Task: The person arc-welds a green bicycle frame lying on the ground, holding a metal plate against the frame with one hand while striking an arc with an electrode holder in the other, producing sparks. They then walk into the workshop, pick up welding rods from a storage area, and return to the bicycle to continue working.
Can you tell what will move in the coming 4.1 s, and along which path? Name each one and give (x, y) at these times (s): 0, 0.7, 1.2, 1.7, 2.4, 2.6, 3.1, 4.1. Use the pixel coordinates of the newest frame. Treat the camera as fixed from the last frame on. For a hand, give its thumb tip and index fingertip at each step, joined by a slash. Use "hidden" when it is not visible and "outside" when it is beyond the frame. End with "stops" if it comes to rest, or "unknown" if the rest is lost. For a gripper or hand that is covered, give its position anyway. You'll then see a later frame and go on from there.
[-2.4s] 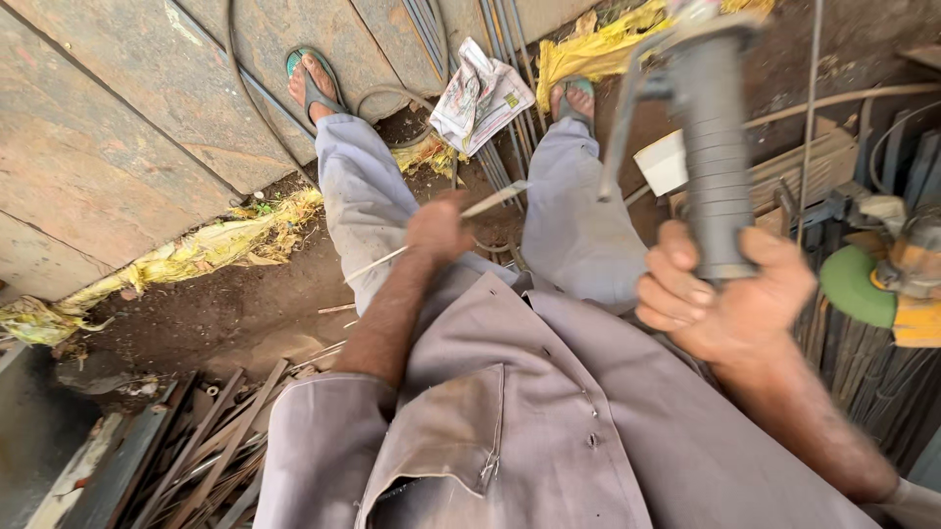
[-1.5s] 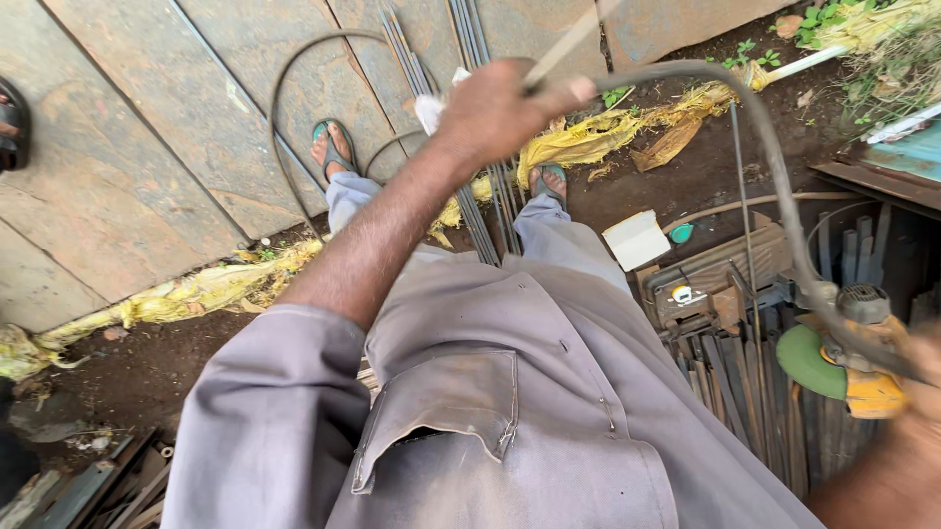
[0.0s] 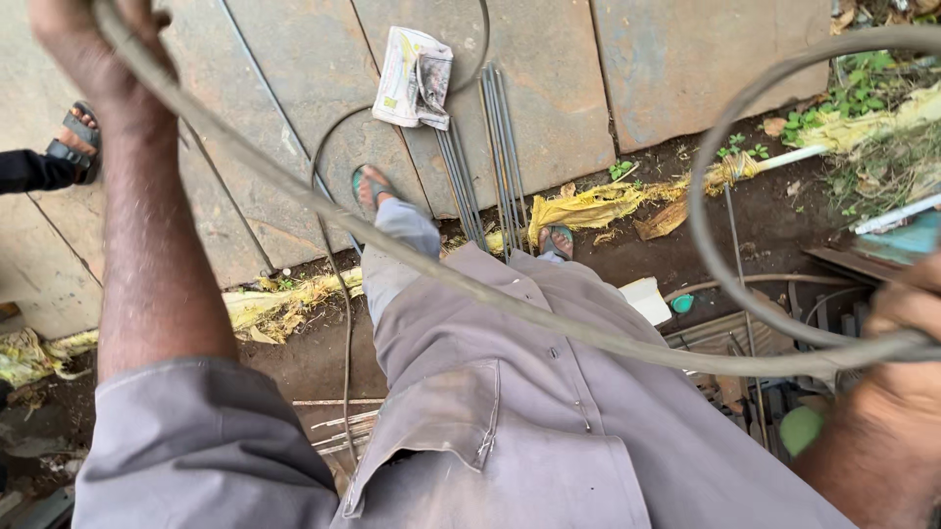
grey welding cable: (441, 275) (31, 318) (115, 139) outside outside outside outside hidden
right hand: outside (558, 8)/(517, 49) outside outside outside outside outside outside

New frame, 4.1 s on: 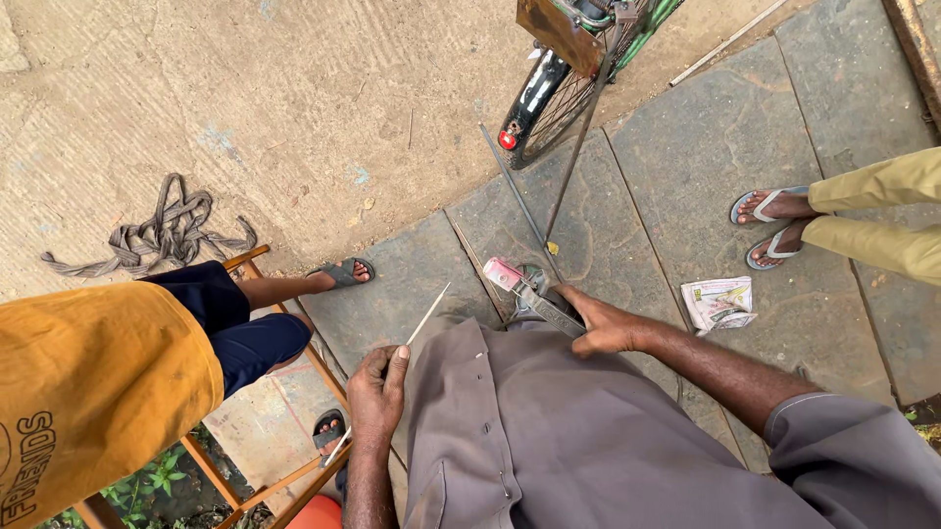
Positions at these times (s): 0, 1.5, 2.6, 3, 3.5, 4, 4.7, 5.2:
electrode holder with pink jaws: (532, 298) (458, 178) (350, 151) (357, 152) (384, 120) (340, 106) (291, 203) (182, 77)
thin welding rod: (394, 360) (311, 4) outside outside outside outside (496, 189) (381, 195)
grey welding cable: hidden (648, 210) (469, 292) (473, 308) (489, 352) (424, 272) (434, 299) (372, 185)
left hand: (406, 348)/(402, 350) (351, 26)/(343, 27) outside outside outside outside outside outside
right hand: (573, 348)/(550, 288) (468, 202)/(453, 196) (321, 169)/(331, 171) (327, 158)/(342, 158) (348, 126)/(379, 132) (268, 96)/(319, 97) (254, 171)/(311, 183) (171, 20)/(203, 69)

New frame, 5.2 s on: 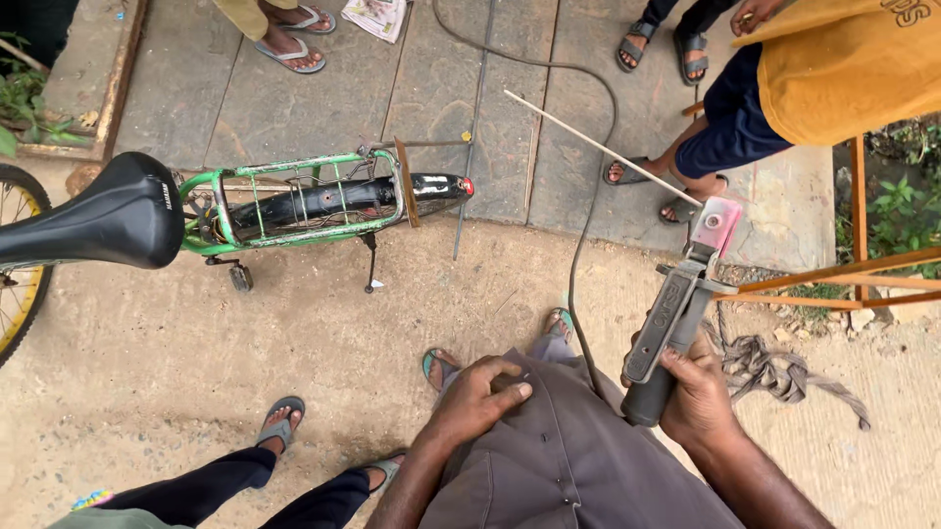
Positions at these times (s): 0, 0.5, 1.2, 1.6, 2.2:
electrode holder with pink jaws: (679, 312) (665, 422) (565, 408) (527, 401) (516, 390)
thin welding rod: (603, 148) (614, 281) (503, 271) (464, 261) (459, 254)
grey welding cable: (603, 162) (587, 301) (588, 271) (562, 257) (559, 252)
left hand: (522, 388)/(514, 370) (488, 502)/(487, 470) outside outside outside
right hand: (661, 347)/(658, 319) (635, 452)/(646, 426) (541, 446)/(554, 422) (510, 445)/(528, 404) (495, 431)/(516, 393)

